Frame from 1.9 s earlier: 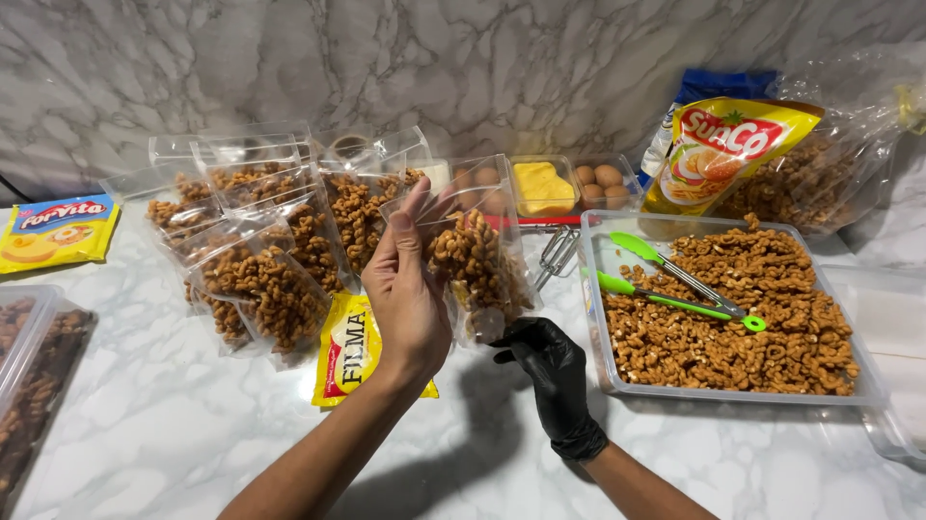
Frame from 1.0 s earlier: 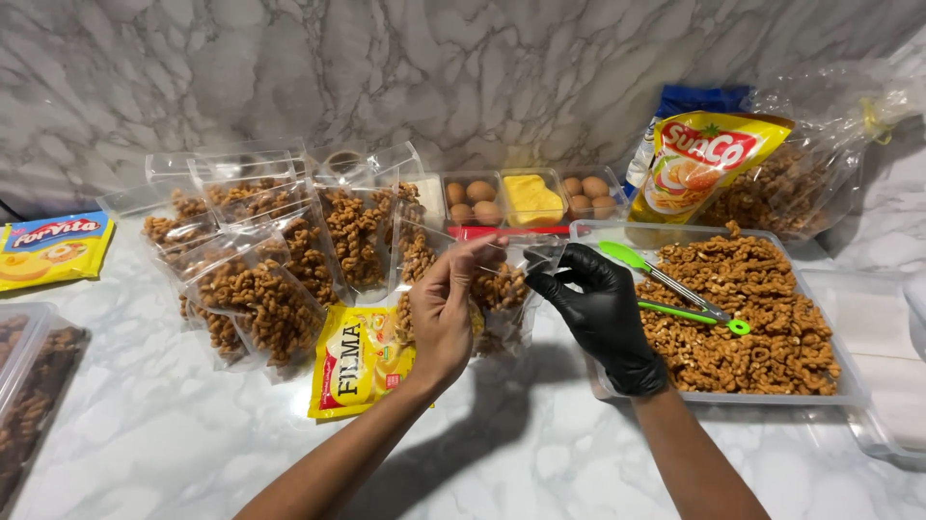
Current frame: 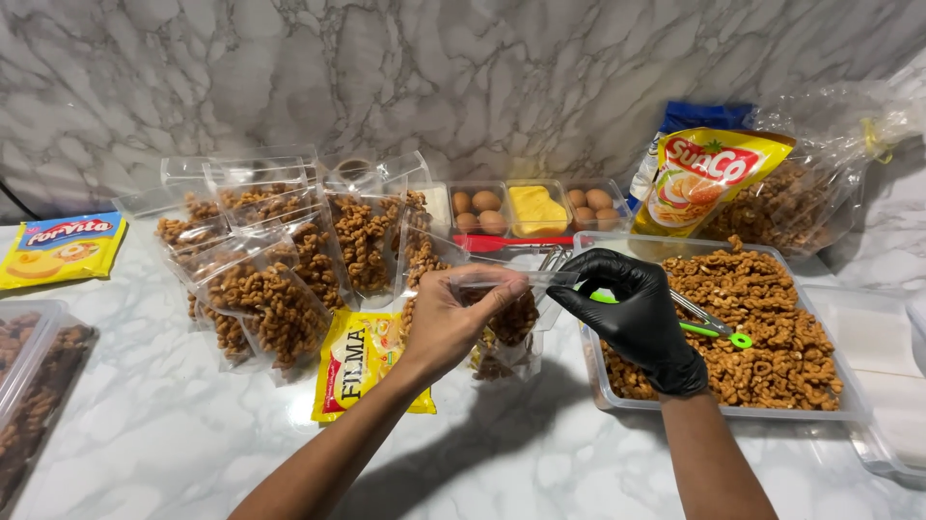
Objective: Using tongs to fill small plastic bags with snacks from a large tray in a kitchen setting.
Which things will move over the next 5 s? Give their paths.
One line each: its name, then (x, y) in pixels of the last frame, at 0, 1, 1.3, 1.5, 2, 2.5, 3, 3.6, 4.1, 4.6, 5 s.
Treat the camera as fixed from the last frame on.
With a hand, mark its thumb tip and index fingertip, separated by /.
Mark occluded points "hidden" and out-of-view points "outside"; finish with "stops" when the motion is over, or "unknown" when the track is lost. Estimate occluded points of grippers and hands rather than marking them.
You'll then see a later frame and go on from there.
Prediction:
clear bag filled with snacks: (506, 311) (507, 327) (502, 329) (500, 334) (481, 345) (465, 344) (393, 330) (272, 261) (292, 263) (321, 256) (311, 252)
clear bag filled with snacks: (422, 267) (422, 267) (422, 267) (422, 267) (422, 267) (422, 267) (422, 267) (422, 267) (422, 267) (422, 267) (427, 297)
left hand: (525, 285)/(525, 275) (534, 312)/(533, 295) (530, 317)/(529, 304) (537, 316)/(538, 303) (538, 314)/(534, 308) (522, 296)/(518, 298) (443, 257)/(459, 258) (361, 384)/(352, 352) (379, 416)/(383, 365) (312, 352)/(241, 331) (293, 338)/(247, 306)
right hand: (552, 290)/(560, 281) (536, 307)/(546, 300) (537, 309)/(547, 307) (544, 311)/(550, 305) (553, 309)/(549, 297) (554, 292)/(551, 295) (495, 263)/(502, 254) (393, 195)/(396, 192) (392, 210)/(393, 207) (394, 222)/(398, 211) (400, 295)/(452, 251)

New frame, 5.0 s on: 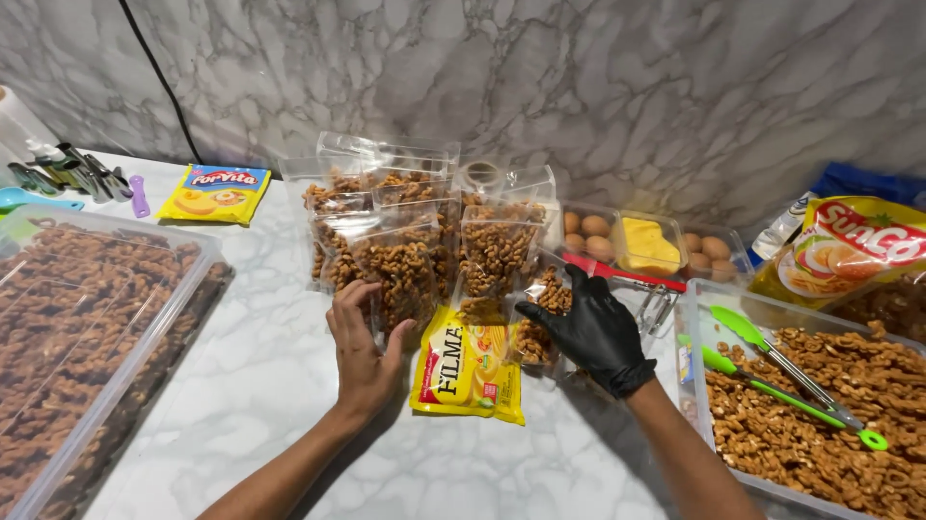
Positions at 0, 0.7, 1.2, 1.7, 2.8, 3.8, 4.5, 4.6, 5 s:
clear bag filled with snacks: (541, 311) (567, 276) (495, 270) (487, 272) (480, 276) (442, 279) stops
clear bag filled with snacks: (588, 351) (588, 351) (588, 351) (588, 351) (588, 351) (588, 351) (588, 351) (588, 351) (623, 322)
yellow Filma margarine packet: (469, 367) (469, 367) (460, 370) (462, 385) (473, 401) (456, 392) (423, 411) (422, 406) (437, 404)
left hand: (405, 320)/(375, 282) (417, 331)/(387, 299) (456, 376)/(430, 342) (434, 373)/(450, 363) (432, 386)/(452, 380) (432, 366)/(437, 365) (419, 324)/(384, 278) (423, 327)/(389, 276) (440, 360)/(396, 287)
right hand: (516, 303)/(567, 270) (526, 277)/(610, 241) (453, 292)/(558, 255) (462, 303)/(554, 252) (512, 281)/(507, 265) (455, 380)/(476, 338) (436, 381)/(470, 342) (438, 369)/(469, 350) (544, 324)/(585, 312)

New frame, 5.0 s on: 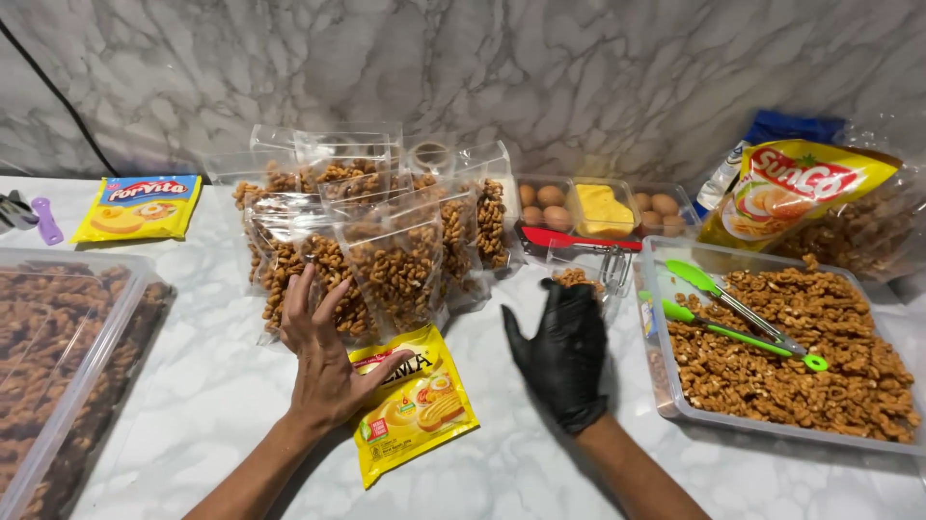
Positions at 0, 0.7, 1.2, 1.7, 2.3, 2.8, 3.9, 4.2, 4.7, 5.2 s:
clear bag filled with snacks: (582, 289) (567, 268) (521, 240) (524, 209) (499, 238) stops
left hand: (408, 353)/(349, 286) (399, 341)/(339, 285) (406, 346)/(350, 280) (405, 345)/(355, 281) (403, 340)/(357, 280) (391, 337)/(351, 285) (620, 356)/(622, 352) (632, 358)/(629, 357) (623, 389)/(626, 377) (622, 388)/(623, 376)
right hand: (507, 301)/(545, 284) (546, 286)/(595, 233) (490, 253)/(565, 211) (499, 209)/(576, 171) (518, 225)/(543, 195) (557, 236)/(573, 204) outside outside outside outside

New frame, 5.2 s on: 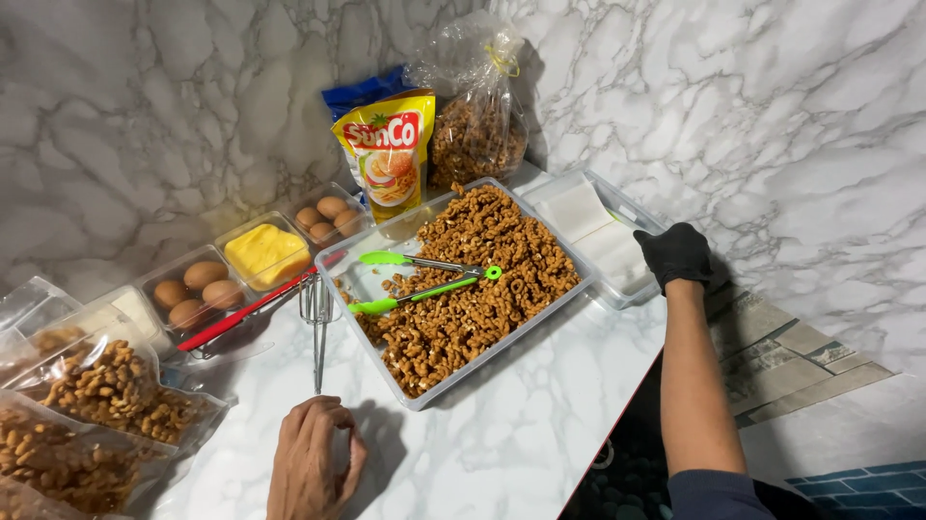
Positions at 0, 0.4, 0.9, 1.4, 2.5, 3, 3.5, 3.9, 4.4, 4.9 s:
empty clear zip bag: hidden hidden hidden (577, 220) (574, 189) (414, 239) (210, 335) (241, 321) (227, 338) (252, 336)
left hand: (356, 434)/(349, 422) (360, 433)/(350, 422) (359, 429)/(353, 413) (358, 429)/(353, 408) (364, 432)/(362, 410) (385, 392)/(304, 327) (269, 345)/(80, 260) (283, 338)/(115, 248) (300, 365)/(122, 247) (312, 370)/(167, 251)
right hand: (634, 235)/(668, 243) (617, 248)/(654, 261) (606, 215)/(639, 203) (538, 214)/(574, 161) (617, 155)/(614, 151) (467, 161)/(472, 154) (201, 279)/(195, 280) (215, 296)/(210, 287) (197, 304)/(191, 297) (227, 317)/(216, 296)

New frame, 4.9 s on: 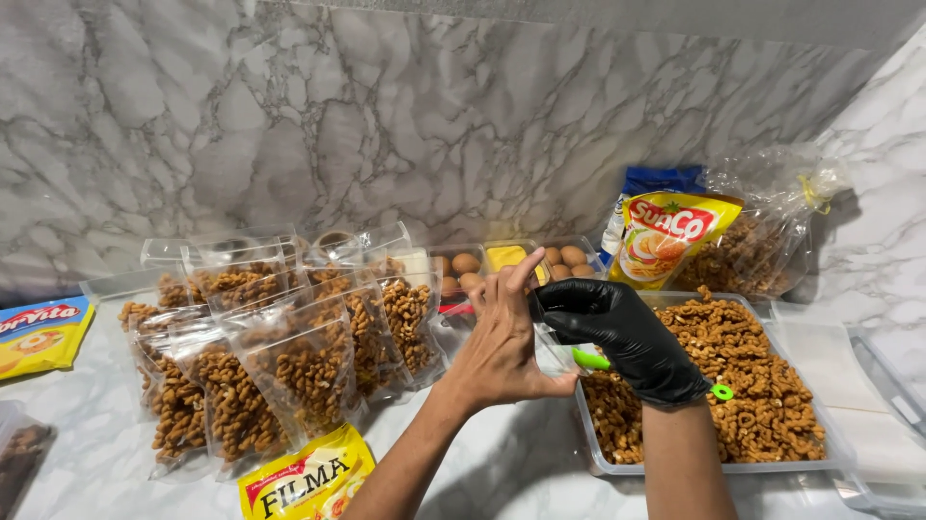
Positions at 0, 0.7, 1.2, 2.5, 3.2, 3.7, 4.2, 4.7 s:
empty clear zip bag: (550, 332) (551, 310) (532, 264) (526, 268) (522, 269) (520, 271) (525, 274) (538, 285)
left hand: (575, 383)/(541, 247) (586, 367)/(537, 237) (540, 277)/(530, 261) (544, 290)/(535, 270) (538, 282)/(539, 272) (539, 291)/(529, 265) (542, 288)/(530, 266) (546, 295)/(497, 234)
right hand: (540, 309)/(533, 290) (544, 309)/(549, 294) (528, 296)/(536, 263) (542, 309)/(549, 264) (546, 306)/(554, 262) (542, 315)/(549, 267) (548, 305)/(549, 267) (578, 289)/(580, 259)

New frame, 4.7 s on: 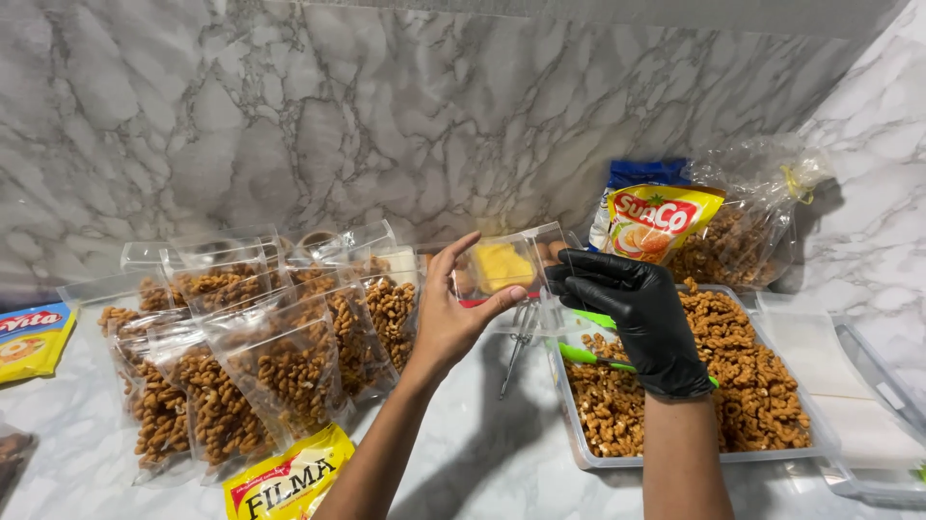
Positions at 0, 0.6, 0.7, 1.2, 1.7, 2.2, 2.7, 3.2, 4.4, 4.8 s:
empty clear zip bag: (518, 282) (511, 315) (515, 307) (519, 303) (524, 310) (526, 308) (536, 318) (528, 315) (516, 312) (521, 301)
left hand: (525, 291)/(477, 231) (579, 356)/(539, 237) (574, 356)/(531, 234) (570, 358)/(515, 223) (562, 364)/(527, 230) (552, 357)/(532, 242) (577, 349)/(555, 250) (542, 330)/(555, 281) (508, 277)/(515, 311) (513, 277)/(520, 270)
right hand: (558, 285)/(560, 255) (544, 284)/(552, 267) (544, 280)/(544, 265) (549, 279)/(538, 273) (555, 277)/(543, 281) (548, 293)/(541, 287) (544, 301)/(543, 288) (543, 297)/(537, 286) (521, 315)/(518, 296) (541, 279)/(545, 263)

